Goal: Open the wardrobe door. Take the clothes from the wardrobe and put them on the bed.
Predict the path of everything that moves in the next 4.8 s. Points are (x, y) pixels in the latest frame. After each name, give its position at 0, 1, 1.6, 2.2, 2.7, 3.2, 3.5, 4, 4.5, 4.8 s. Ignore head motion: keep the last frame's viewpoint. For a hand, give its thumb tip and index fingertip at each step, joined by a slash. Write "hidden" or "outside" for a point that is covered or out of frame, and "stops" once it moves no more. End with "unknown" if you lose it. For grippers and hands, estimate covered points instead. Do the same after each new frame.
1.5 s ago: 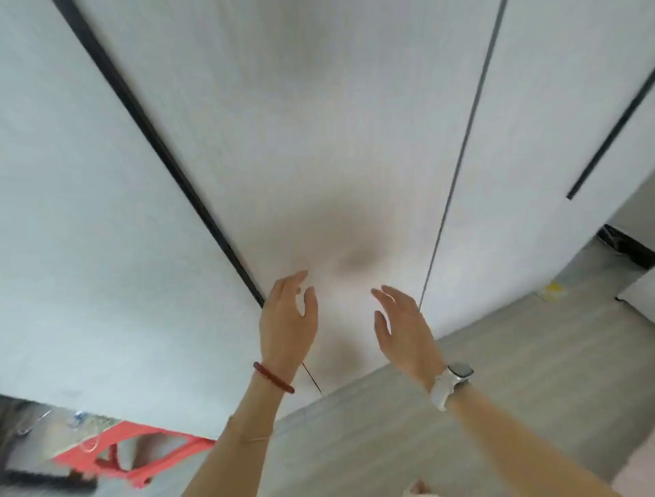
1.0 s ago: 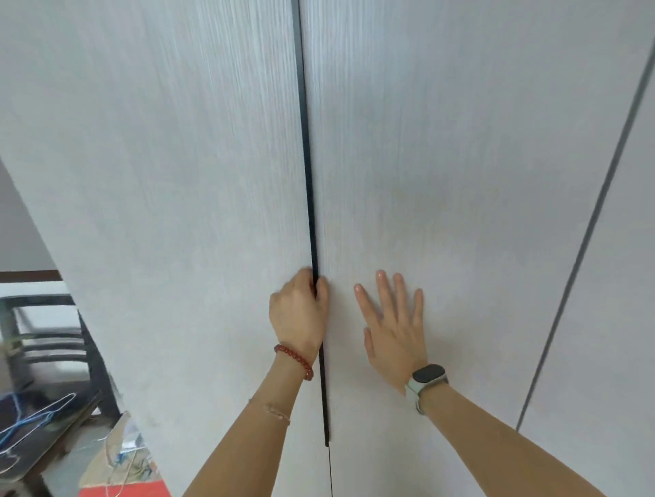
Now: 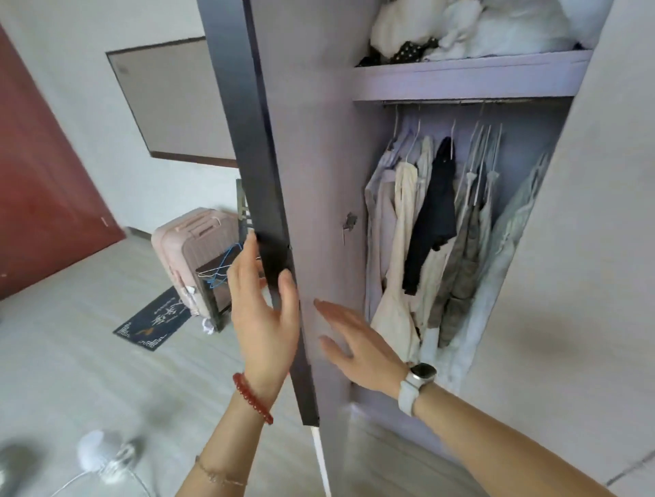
wardrobe door with black handle: (281, 225) (351, 158) (351, 158) hidden hidden hidden hidden hidden hidden hidden
plain wardrobe door: (583, 287) outside outside outside outside stops
left hand: (285, 269)/(251, 232) (614, 148)/(563, 106) outside unknown
right hand: (318, 334)/(314, 294) (612, 209)/(624, 172) (631, 273)/outside outside outside outside outside outside outside outside

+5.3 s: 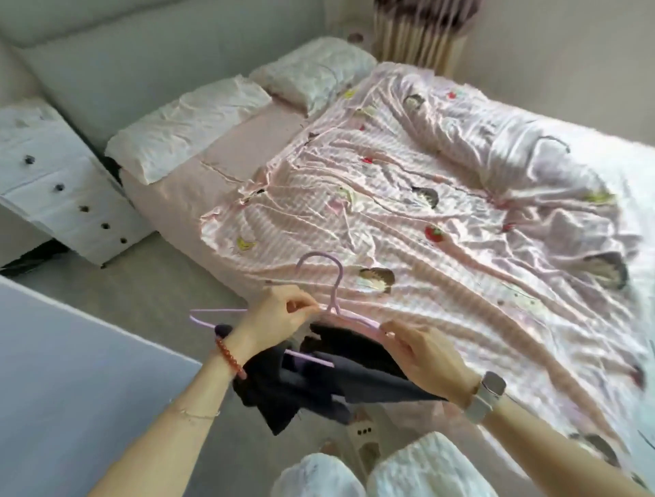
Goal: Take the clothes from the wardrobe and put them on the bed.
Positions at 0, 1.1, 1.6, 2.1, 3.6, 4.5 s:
black trousers on pink hanger: (322, 377) (546, 317) (502, 334) (506, 338) hidden hidden
left hand: (317, 308)/(322, 306) (591, 221)/(588, 199) (485, 294)/(491, 285) (515, 326)/(510, 303) unknown
right hand: (381, 332)/(377, 332) (651, 241)/outside (569, 343)/(577, 337) (528, 336)/(539, 321) unknown

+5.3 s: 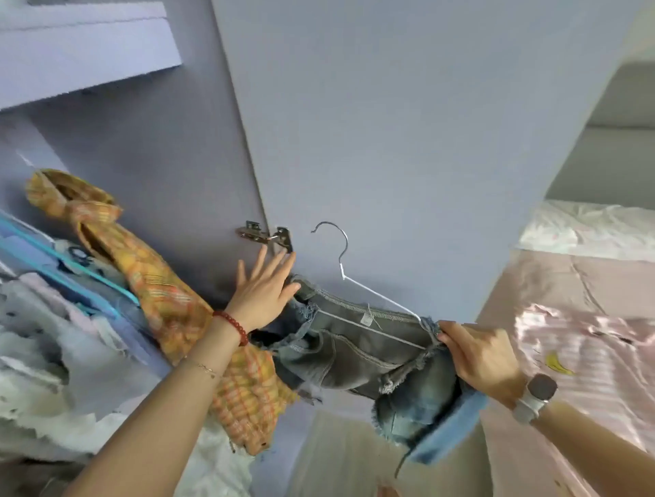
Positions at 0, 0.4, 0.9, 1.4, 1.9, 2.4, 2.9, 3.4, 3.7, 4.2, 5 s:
frayed denim jacket on hanger: (368, 364) (566, 473) outside outside outside outside outside stops
yellow plaid shirt on hanger: (179, 313) (179, 313) (179, 313) (179, 313) (179, 313) (179, 313) (179, 313) (179, 313) (179, 313) (218, 290) (211, 283)
left hand: (296, 279)/(292, 252) (491, 380)/(489, 382) outside outside outside outside outside (390, 348)/(386, 336) (209, 290)/(204, 277) (130, 259)/(115, 255) (122, 267)/(107, 253)
right hand: (442, 323)/(436, 324) outside outside outside outside outside outside (446, 379)/(429, 363) (294, 295)/(282, 284) (155, 221)/(144, 205) (125, 204)/(136, 198)

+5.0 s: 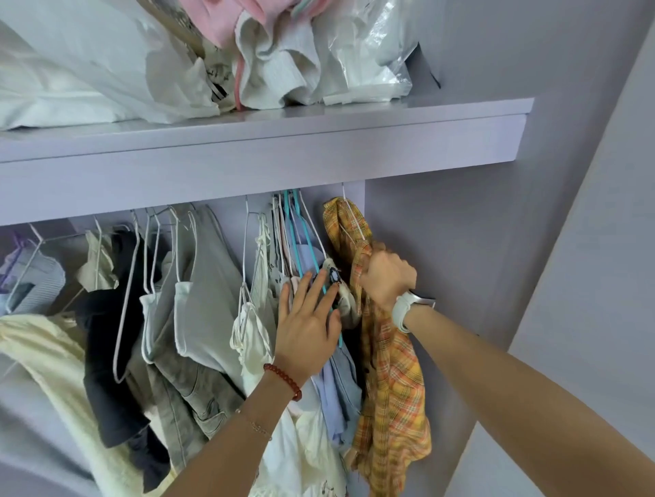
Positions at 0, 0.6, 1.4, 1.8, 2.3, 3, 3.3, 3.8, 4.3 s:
yellow plaid shirt on hanger: (389, 364) (392, 354) outside hidden hidden hidden hidden hidden hidden
left hand: (333, 306)/(333, 285) (334, 302)/(330, 284) outside unknown
right hand: (368, 253)/(379, 250) (421, 301)/(435, 304) unknown

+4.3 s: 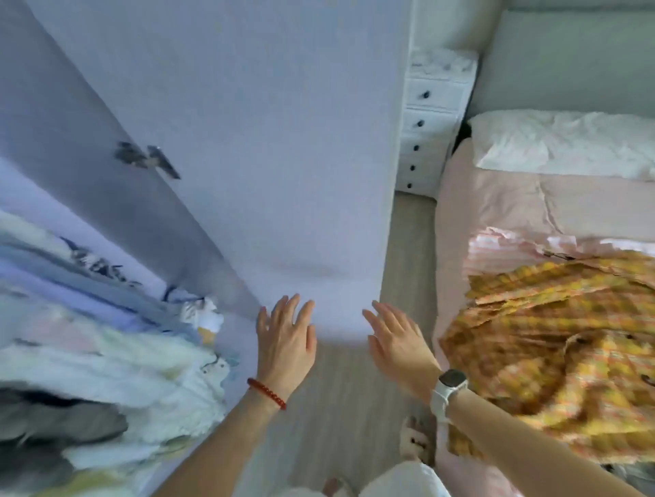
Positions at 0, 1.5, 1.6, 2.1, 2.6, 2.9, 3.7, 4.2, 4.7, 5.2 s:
blue and white crochet top on hanger: hidden outside outside (109, 262) (351, 373) (491, 438) outside outside outside outside
left hand: (308, 327)/(310, 309) outside outside outside (310, 285)/(314, 291) (473, 322)/(471, 326) outside outside outside (294, 308)/(293, 293)
right hand: (371, 334)/(365, 313) outside outside (164, 216)/(176, 219) (457, 379)/(455, 379) outside outside outside outside (364, 325)/(358, 312)

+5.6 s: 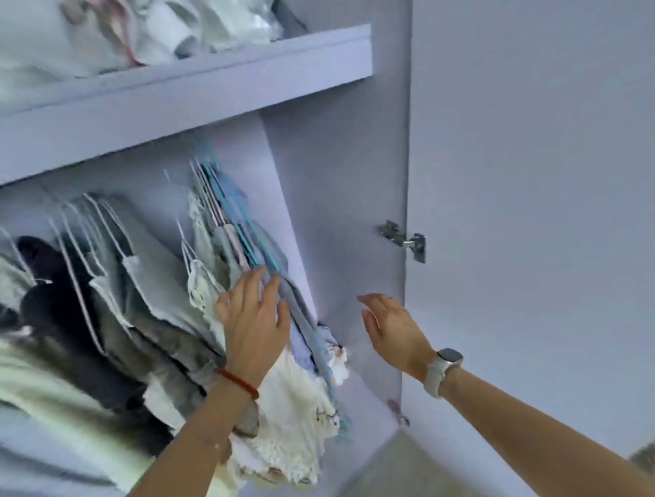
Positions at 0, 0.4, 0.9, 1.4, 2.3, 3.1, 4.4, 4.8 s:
light blue jeans on teal hanger: (305, 328) (292, 295) (302, 266) (294, 245) outside hidden hidden hidden
left hand: (278, 298)/(275, 280) (243, 244)/(233, 229) (244, 245)/(232, 228) (247, 246)/(236, 232) (602, 444)/(596, 443) unknown
right hand: (362, 307)/(356, 296) (259, 236)/(258, 231) (264, 199)/(263, 206) (307, 193)/(305, 203) outside unknown

